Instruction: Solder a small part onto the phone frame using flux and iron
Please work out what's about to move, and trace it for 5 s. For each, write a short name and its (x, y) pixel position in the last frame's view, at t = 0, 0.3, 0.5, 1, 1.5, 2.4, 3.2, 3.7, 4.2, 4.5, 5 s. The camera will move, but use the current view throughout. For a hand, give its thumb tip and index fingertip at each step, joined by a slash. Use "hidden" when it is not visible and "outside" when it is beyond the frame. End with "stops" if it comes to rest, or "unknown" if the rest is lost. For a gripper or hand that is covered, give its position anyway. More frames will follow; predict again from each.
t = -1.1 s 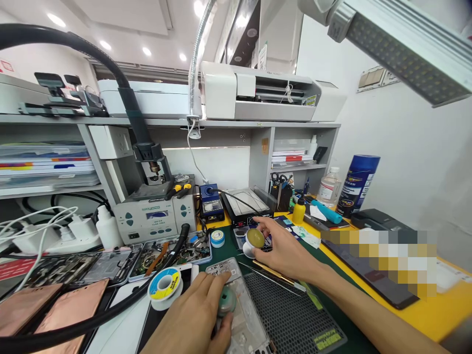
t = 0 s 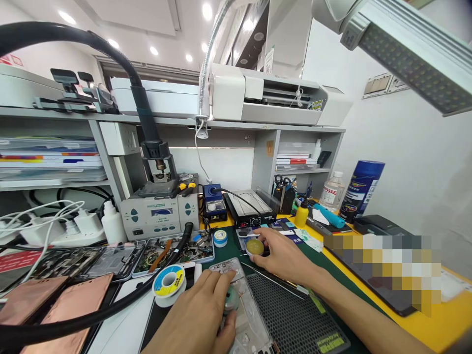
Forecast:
round tin of yellow flux: (255, 247) (255, 248) (256, 245) (256, 241) (254, 243) (256, 238) (255, 239) (241, 246) (227, 255) stops
small green wick spool: (231, 298) (229, 295) (211, 269) (170, 264) (197, 247) (219, 234) stops
silver phone frame: (246, 315) (246, 315) (246, 315) (246, 315) (246, 315) (242, 324) (237, 314) stops
left hand: (225, 309)/(235, 272) (226, 307)/(236, 271) (208, 277)/(215, 249) (173, 267)/(177, 247) (203, 250)/(201, 233) (218, 323)/(258, 285) outside/(271, 347) (206, 282)/(234, 248) (190, 242)/(200, 230) (193, 245)/(203, 234) (196, 252)/(206, 239)
right hand: (251, 250)/(252, 235) (250, 250)/(252, 236) (252, 247)/(253, 232) (256, 247)/(256, 228) (252, 249)/(252, 228) (256, 238)/(257, 225) (256, 239)/(256, 226) (240, 251)/(239, 233) (223, 257)/(224, 244) stops

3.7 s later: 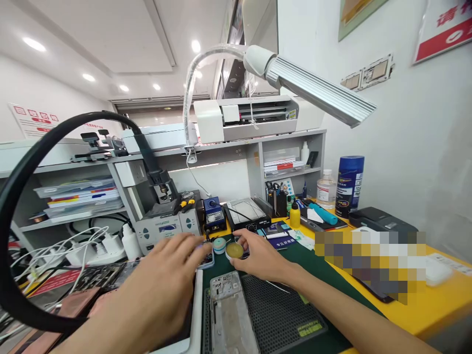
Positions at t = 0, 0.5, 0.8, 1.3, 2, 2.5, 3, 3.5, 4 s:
round tin of yellow flux: (235, 251) (224, 260) (223, 259) (223, 260) (212, 251) stops
left hand: (194, 276)/(216, 250) (186, 249)/(193, 239) (188, 251)/(196, 242) (192, 257)/(200, 246) (212, 265)/(204, 242) (205, 259)/(199, 240) (206, 259)/(200, 240) (206, 261)/(202, 241) (207, 262)/(204, 242)
right hand: (231, 254)/(230, 239) (220, 261)/(221, 250) (220, 261)/(220, 247) (220, 263)/(220, 247) (211, 255)/(211, 243) (204, 254)/(208, 240) (206, 256)/(210, 239) (207, 259)/(210, 240) (207, 261)/(209, 241)

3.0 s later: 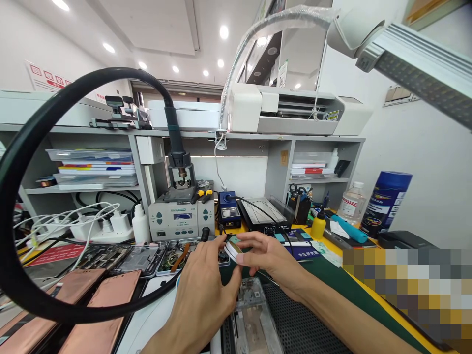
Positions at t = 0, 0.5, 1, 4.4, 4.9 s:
round tin of yellow flux: (234, 251) (236, 251) (237, 253) (239, 264) (239, 264)
left hand: (232, 261)/(226, 238) (233, 263)/(230, 240) (234, 265)/(231, 241) (207, 252)/(207, 259) (193, 243)/(189, 243)
right hand: (235, 258)/(235, 238) (237, 262)/(234, 239) (237, 265)/(234, 240) (297, 275)/(298, 270) (284, 271)/(287, 270)

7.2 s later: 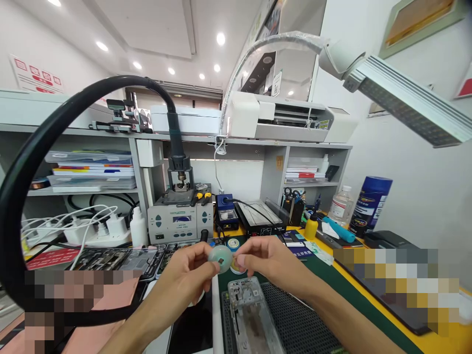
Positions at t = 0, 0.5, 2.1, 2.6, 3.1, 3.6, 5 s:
small green wick spool: (221, 259) (218, 261) hidden (191, 324) (194, 327) (187, 324) (187, 324)
metal tweezers: (289, 292) (289, 292) (289, 292) (289, 292) (293, 296) (272, 251) (284, 208)
left hand: (222, 261)/(216, 272) (232, 264)/(227, 276) unknown
right hand: (234, 260)/(233, 265) (232, 260)/(234, 267) (252, 259)/(254, 257) (260, 248)/(262, 247) (280, 292)/(282, 290) (268, 262)/(266, 258) (274, 217)/(275, 211)

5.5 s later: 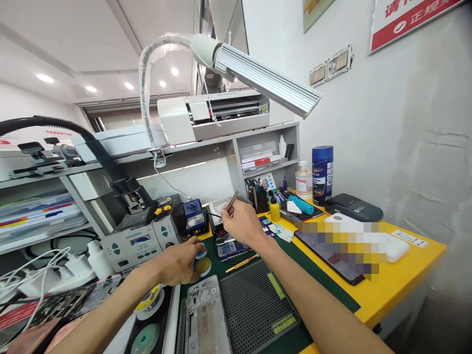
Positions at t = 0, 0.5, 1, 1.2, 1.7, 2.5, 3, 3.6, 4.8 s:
round tin of yellow flux: (202, 265) (203, 264) (188, 289) (188, 297) (195, 315) (197, 319) (197, 327) (202, 330) (194, 330)
metal tweezers: (229, 205) (231, 204) (219, 212) (214, 228) (214, 267) (215, 269) (215, 272) (217, 268) (212, 281)
left hand: (201, 272)/(205, 253) (202, 270)/(203, 256) (190, 304)/(186, 287) (185, 318)/(184, 296) (187, 337)/(193, 307) (189, 336)/(193, 307) (199, 317)/(196, 309) (196, 330)/(195, 319) (198, 339)/(190, 322)
right hand: (220, 214)/(223, 207) (219, 212)/(222, 209) (206, 216)/(206, 219) (205, 234)/(208, 239) (213, 278)/(214, 277) (213, 285)/(213, 281) (214, 284)/(216, 280) (216, 281)/(217, 278) (212, 300)/(211, 293)

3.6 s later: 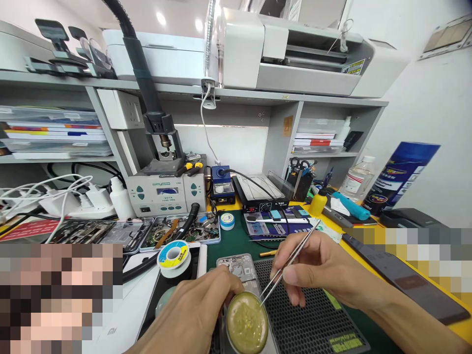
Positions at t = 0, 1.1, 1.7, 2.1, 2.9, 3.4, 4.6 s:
round tin of yellow flux: (247, 323) (247, 327) (243, 306) (241, 303) (235, 308) stops
metal tweezers: (290, 262) (287, 279) (284, 260) (285, 261) (290, 265) (292, 274) (292, 282)
left hand: (245, 323)/(236, 304) (260, 346)/(240, 313) (239, 303)/(239, 283) (233, 314)/(241, 276) (242, 317)/(233, 288) (242, 317)/(227, 300) (241, 310)/(225, 304)
right hand: (284, 277)/(279, 270) (284, 303)/(276, 290) (280, 269)/(273, 262) (282, 268)/(274, 262) (279, 280)/(274, 274) (272, 291)/(267, 283) (269, 299)/(263, 293)

